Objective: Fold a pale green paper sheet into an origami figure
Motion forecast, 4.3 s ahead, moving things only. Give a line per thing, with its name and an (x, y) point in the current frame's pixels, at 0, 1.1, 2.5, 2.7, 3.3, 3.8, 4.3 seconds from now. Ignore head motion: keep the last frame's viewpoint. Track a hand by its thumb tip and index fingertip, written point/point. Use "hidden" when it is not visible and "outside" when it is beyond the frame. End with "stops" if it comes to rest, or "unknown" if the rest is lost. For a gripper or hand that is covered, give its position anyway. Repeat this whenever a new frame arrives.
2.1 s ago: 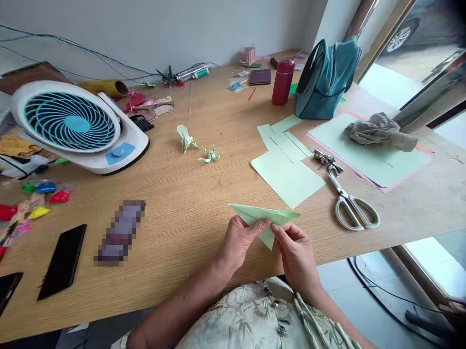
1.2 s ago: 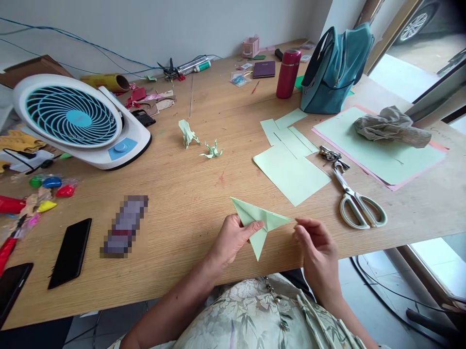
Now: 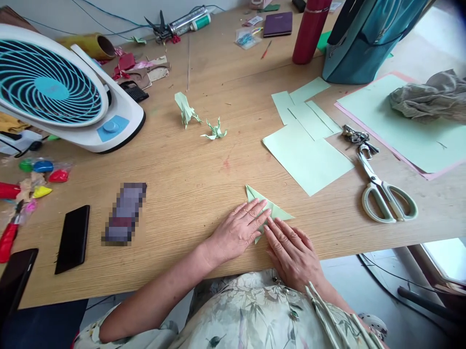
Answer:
folded pale green origami paper: (265, 210) (265, 211) (263, 211) (260, 210) (264, 211) (273, 217) (291, 233)
left hand: (260, 232)/(271, 212) (268, 258)/(275, 216) (269, 219)/(256, 188) (264, 216)/(251, 186) (256, 202)/(253, 198) (271, 200)/(264, 197) (294, 213)/(287, 217)
right hand: (270, 247)/(263, 227) (295, 245)/(298, 220) (274, 241)/(273, 215) (272, 240)/(266, 215) (273, 222)/(271, 204) (283, 219)/(282, 204) (296, 205)/(295, 209)

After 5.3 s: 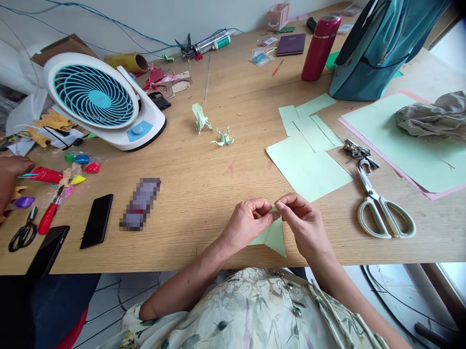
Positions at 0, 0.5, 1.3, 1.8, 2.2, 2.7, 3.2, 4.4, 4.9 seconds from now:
folded pale green origami paper: (272, 234) (265, 225) (256, 215) (256, 214) (256, 210) (250, 209) (260, 221) (256, 193) (251, 190)
left hand: (285, 213)/(262, 222) (273, 204)/(257, 212) (261, 193)/(248, 202) (258, 190)/(245, 201) (253, 187)/(242, 198) (249, 185)/(236, 196) (266, 196)/(255, 204) (263, 200)/(257, 201) (260, 203)/(254, 202)
right hand: (277, 204)/(278, 209) (268, 216)/(276, 230) (261, 227)/(273, 237) (263, 228)/(272, 235) (269, 224)/(271, 235) (272, 224)/(271, 231) (267, 224)/(274, 233) unknown

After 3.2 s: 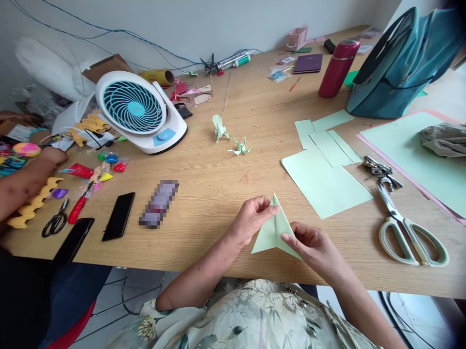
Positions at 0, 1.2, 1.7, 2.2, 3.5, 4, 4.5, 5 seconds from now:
folded pale green origami paper: (276, 231) (272, 202) (267, 199) (269, 201) (263, 196) stops
large white-handled scissors: (404, 230) (404, 230) (390, 225) (344, 250) (313, 273) (315, 273) (314, 273) (311, 271)
left hand: (284, 206)/(271, 213) (279, 210)/(272, 210) (277, 213)/(269, 211) (282, 214)/(274, 213) (278, 209)/(276, 208) stops

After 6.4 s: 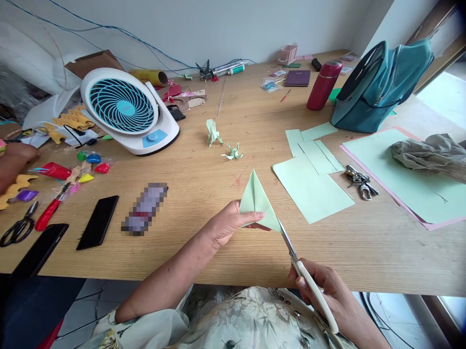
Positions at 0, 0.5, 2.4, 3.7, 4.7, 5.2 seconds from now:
folded pale green origami paper: (257, 203) (258, 205) (252, 206) (273, 224) (279, 230) (258, 221)
large white-handled scissors: (304, 273) (303, 275) (405, 248) stops
left hand: (271, 217)/(269, 215) (270, 218)/(269, 216) (265, 216)/(258, 218) (256, 202)/(250, 212) (241, 211)/(244, 210) (254, 214)/(242, 225)
right hand: (292, 276)/(300, 294) (290, 275)/(296, 293) (326, 235)/(326, 227) (279, 226)/(288, 240) (284, 225)/(295, 241) (285, 252)/(281, 245)

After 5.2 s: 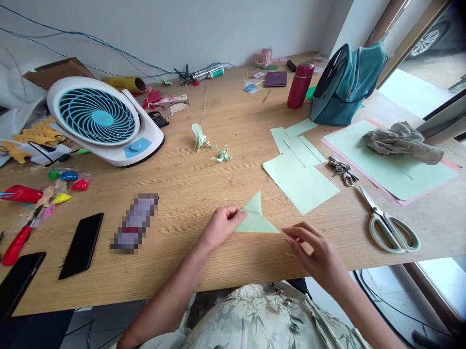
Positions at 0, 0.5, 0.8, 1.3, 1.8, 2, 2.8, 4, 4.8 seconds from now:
folded pale green origami paper: (255, 218) (248, 215) (240, 210) (241, 213) (242, 217) (241, 217) (241, 211) (237, 224) (238, 223)
large white-handled scissors: (386, 224) (386, 224) (377, 219) (344, 203) (325, 193) stops
left hand: (250, 212)/(239, 225) (238, 210)/(238, 205) (230, 207)/(230, 202) (230, 207)/(232, 205) (232, 213)/(237, 209) (230, 225)/(233, 209) (224, 213)/(224, 201) (239, 207)/(240, 220) (232, 208)/(241, 222)
right hand: (284, 244)/(279, 238) (311, 240)/(302, 222) (367, 228)/(371, 217) (348, 211)/(350, 202) (276, 215)/(269, 207) (253, 221)/(244, 213) (255, 225)/(246, 217) (259, 233)/(249, 226) (255, 238)/(248, 229)

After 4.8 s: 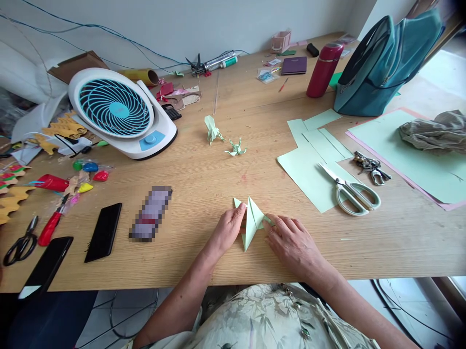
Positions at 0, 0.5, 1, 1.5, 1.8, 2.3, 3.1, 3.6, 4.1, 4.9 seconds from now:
folded pale green origami paper: (252, 220) (252, 214) (263, 231) (269, 228) (268, 229) (268, 229) (267, 228) (268, 227) (272, 227) (266, 228)
left hand: (248, 204)/(255, 219) (252, 228)/(267, 224) (255, 248)/(266, 221) (280, 267)/(267, 218) (280, 261)/(269, 218) (280, 267)/(273, 222) (273, 280)/(271, 235) (285, 261)/(272, 223) (287, 256)/(273, 218) (283, 264)/(272, 219)
right hand: (269, 235)/(263, 226) (285, 243)/(278, 238) (303, 245)/(292, 236) (303, 244)/(295, 228) (271, 245)/(268, 222) (279, 242)/(290, 215) (280, 253)/(280, 225) (281, 250)/(279, 223) (291, 241)/(298, 215) (276, 252)/(278, 224)

